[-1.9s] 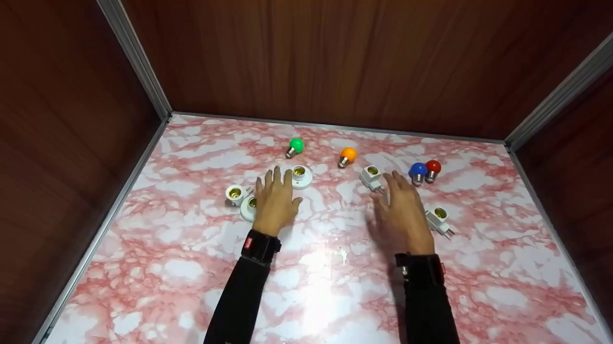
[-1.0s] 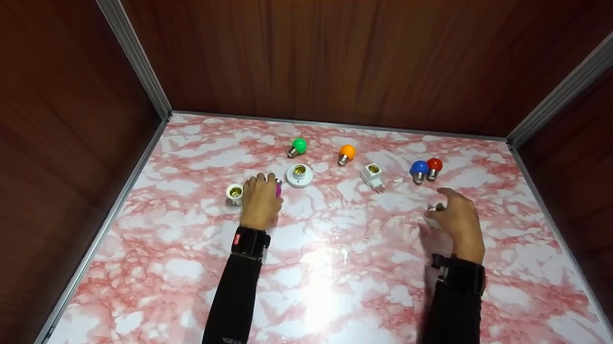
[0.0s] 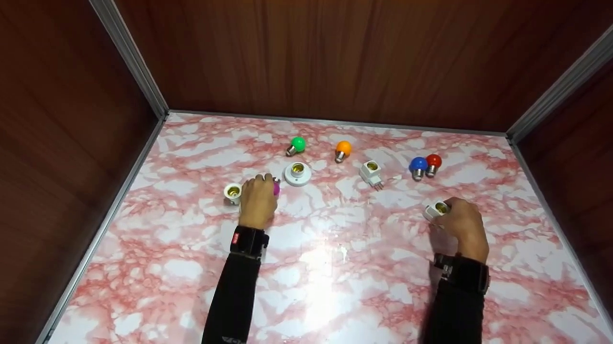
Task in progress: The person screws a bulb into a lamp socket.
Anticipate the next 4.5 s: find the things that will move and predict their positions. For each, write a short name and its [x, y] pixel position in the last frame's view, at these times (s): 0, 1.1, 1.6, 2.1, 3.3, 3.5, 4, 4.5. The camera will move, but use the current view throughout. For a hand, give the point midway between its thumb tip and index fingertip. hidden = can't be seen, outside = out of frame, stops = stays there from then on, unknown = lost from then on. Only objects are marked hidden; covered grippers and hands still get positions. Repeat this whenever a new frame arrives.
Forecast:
magenta light bulb: [276, 188] [278, 182] [300, 179] [328, 187] [337, 195] [337, 194] [335, 187] [338, 181]
white square plug-in lamp socket: [436, 211] [430, 201] [404, 191] [379, 188] [361, 193] [361, 193] [361, 186] [364, 183]
left hand: [277, 184] [282, 180] [306, 176] [335, 185] [343, 189] [342, 189] [340, 181] [342, 177]
right hand: [441, 210] [435, 199] [411, 188] [388, 185] [363, 190] [361, 191] [365, 179] [367, 181]

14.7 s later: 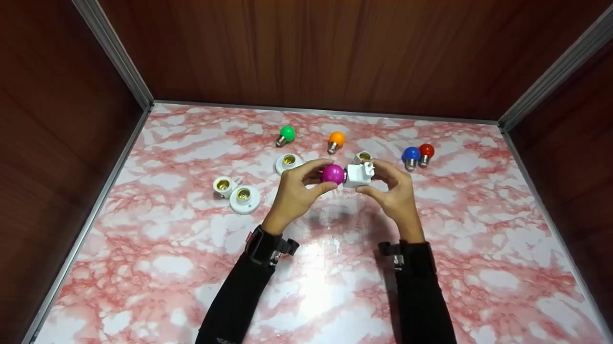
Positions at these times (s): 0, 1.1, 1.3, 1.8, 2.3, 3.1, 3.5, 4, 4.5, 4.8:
right hand: [367, 173] [367, 171] [367, 171] [367, 172] [369, 172] [367, 171] [370, 163] [351, 173] [349, 177] [353, 181]

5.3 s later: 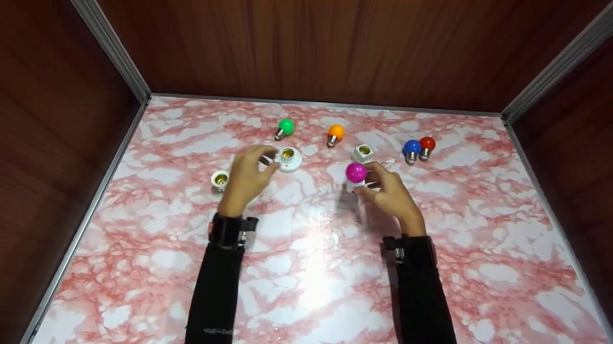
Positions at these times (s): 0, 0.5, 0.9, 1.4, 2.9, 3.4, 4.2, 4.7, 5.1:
magenta light bulb: [356, 173] [378, 174] [386, 176] [393, 177] [398, 182] stops
white square plug-in lamp socket: [356, 185] [374, 186] [381, 187] [387, 189] stops
white round plug-in lamp socket with switch: [220, 182] [220, 182] [220, 182] [223, 179] [222, 174] [219, 170] [218, 169] stops
red light bulb: [427, 145] [427, 145] [427, 145] [427, 145] [427, 145] [427, 145] [435, 141] [442, 147] [442, 150]
left hand: [285, 155] [240, 156] [228, 165] [227, 168] [229, 173] [226, 169] [229, 168] [231, 165] [233, 161]
right hand: [361, 177] [380, 179] [388, 181] [395, 182] [411, 172] [416, 148] [416, 144] [425, 147] [431, 141]

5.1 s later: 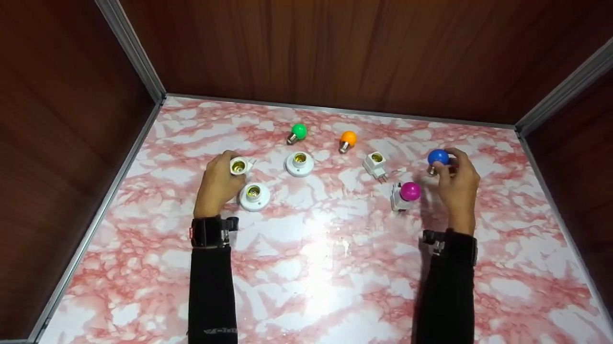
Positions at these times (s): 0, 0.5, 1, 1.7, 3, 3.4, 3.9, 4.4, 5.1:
white round plug-in lamp socket with switch: [239, 168] [258, 162] [297, 164] [317, 167] [321, 166] [321, 165] [322, 166] [323, 166] [327, 170]
blue light bulb: [438, 159] [431, 153] [415, 152] [386, 151] [349, 165] stops
red light bulb: [460, 162] [461, 167] [463, 175] stops
left hand: [246, 164] [267, 159] [303, 161] [328, 163] [333, 162] [332, 161] [330, 163] [333, 164] [335, 166]
right hand: [445, 152] [440, 147] [426, 147] [397, 143] [356, 165] stops

